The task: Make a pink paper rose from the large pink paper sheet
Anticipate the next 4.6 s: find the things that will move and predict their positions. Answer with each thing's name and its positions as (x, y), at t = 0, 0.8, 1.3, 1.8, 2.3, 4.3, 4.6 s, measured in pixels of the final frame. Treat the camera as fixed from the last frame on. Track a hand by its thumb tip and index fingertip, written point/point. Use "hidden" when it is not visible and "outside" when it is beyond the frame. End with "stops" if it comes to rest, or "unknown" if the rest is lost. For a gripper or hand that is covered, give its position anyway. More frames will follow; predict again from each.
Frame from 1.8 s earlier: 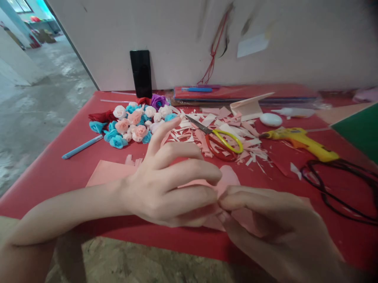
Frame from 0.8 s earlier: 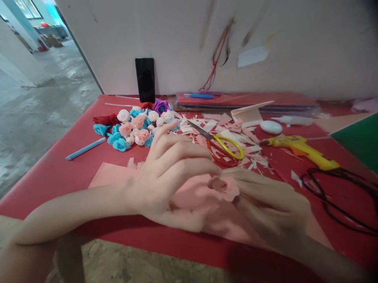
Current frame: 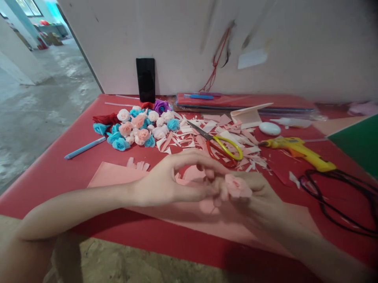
pink paper rose on wire stem: (237, 187) (204, 205) (204, 216) (215, 220) (232, 227) hidden (200, 215)
left hand: (210, 187)/(222, 178) (178, 157)/(185, 162) (162, 169)/(167, 168) (162, 171)/(163, 171) (163, 176)/(163, 175) (157, 161)/(154, 166) (158, 161)/(156, 163)
right hand: (225, 190)/(221, 210) (210, 210)/(215, 221) (206, 220)/(214, 235) unknown

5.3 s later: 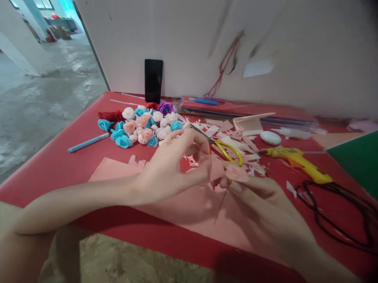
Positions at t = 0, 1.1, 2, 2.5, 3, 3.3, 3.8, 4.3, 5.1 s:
pink paper rose on wire stem: (236, 173) (241, 184) (237, 187) (241, 173) (235, 176) (235, 179) (229, 178) (232, 182) (223, 182)
pink paper petal: (215, 169) hidden (228, 174) (226, 172) (223, 180) (225, 184) hidden hidden hidden
left hand: (207, 159)/(205, 157) (230, 190)/(245, 184) (229, 190)/(241, 186) (224, 182)/(239, 179) (224, 184)/(235, 178) (225, 187)/(236, 181) (223, 185)/(224, 184) (223, 186)/(219, 193) (215, 173)/(226, 175)
right hand: (223, 185)/(219, 184) (231, 183)/(223, 183) (234, 186)/(236, 193) (235, 179)/(229, 177) (226, 186)/(218, 189) (228, 189)/(223, 187) (213, 196)/(222, 187) (224, 190)/(226, 192) (223, 193)/(219, 187)

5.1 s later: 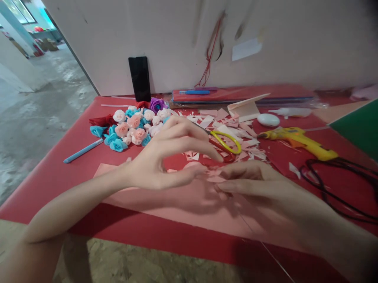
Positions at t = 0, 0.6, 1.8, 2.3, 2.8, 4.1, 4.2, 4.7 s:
pink paper rose on wire stem: (215, 175) (215, 197) (222, 180) (210, 184) (203, 188) (203, 187) (201, 184) (216, 182)
left hand: (205, 166)/(216, 167) (203, 177)/(207, 186) (214, 183)/(214, 177) (204, 187)/(217, 185) (199, 192)/(209, 194) (213, 196)/(209, 194) (212, 192)/(207, 191) (213, 163)/(213, 166)
right hand: (216, 186)/(212, 180) (210, 196)/(214, 194) (219, 182)/(219, 194) (224, 184)/(220, 199) (228, 190)/(220, 209) (228, 191)/(213, 200) (224, 191)/(211, 195) (224, 175)/(211, 186)

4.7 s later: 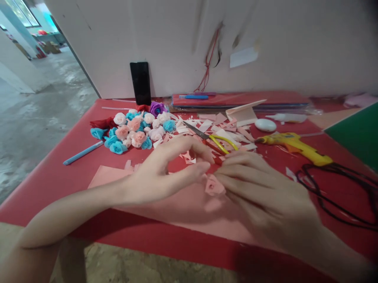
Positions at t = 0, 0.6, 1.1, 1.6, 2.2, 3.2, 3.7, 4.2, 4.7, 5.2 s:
pink paper rose on wire stem: (214, 186) (228, 168) (225, 168) (225, 175) (233, 189) (214, 202) (211, 197) (225, 178) (221, 168) (219, 177)
left hand: (211, 167)/(211, 170) (217, 174)/(217, 177) (217, 174)/(213, 174) (219, 181)/(215, 184) (213, 179)/(211, 193) (213, 174)/(213, 191) (212, 180)/(203, 193) (212, 178)/(213, 180) (218, 178)/(223, 179) (214, 185)/(218, 182)
right hand: (222, 179)/(210, 190) (219, 178)/(210, 191) (216, 183)/(213, 196) (213, 183)/(205, 197) (221, 187)/(219, 201) (212, 197)/(216, 220) (208, 203)/(214, 224) (218, 185)/(226, 213) (222, 174)/(226, 197) (215, 187)/(214, 200)

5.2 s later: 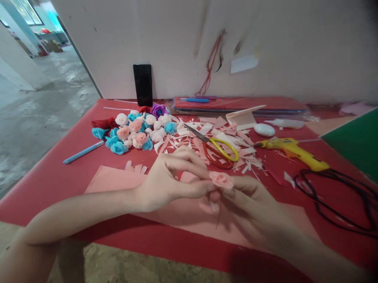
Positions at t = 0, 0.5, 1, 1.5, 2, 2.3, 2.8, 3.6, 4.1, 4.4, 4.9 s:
pink paper rose on wire stem: (221, 180) (219, 182) (232, 199) (235, 205) (222, 205) (219, 205) hidden hidden hidden hidden (226, 227)
left hand: (216, 187)/(220, 185) (214, 185)/(214, 192) (223, 196)/(227, 199) (207, 199)/(234, 203) (211, 182)/(230, 203) (210, 184)/(226, 203) (210, 215)/(208, 220) (212, 218)/(206, 219) (211, 218)/(205, 216) (211, 218)/(204, 219) (217, 221)/(214, 218)
right hand: (217, 189)/(216, 202) (216, 188)/(206, 193) (225, 187)/(211, 190) (230, 196)/(211, 190) (227, 189)/(211, 195) (231, 192)/(213, 195) (237, 212)/(213, 208) (239, 215)/(207, 205) (238, 213)/(206, 206) (238, 211)/(208, 207) unknown

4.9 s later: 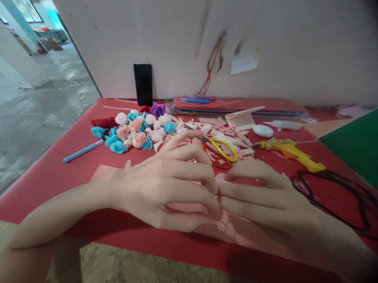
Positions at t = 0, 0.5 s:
pink paper rose on wire stem: (224, 226) (258, 219)
left hand: (216, 220)/(213, 217) (227, 202)/(230, 196)

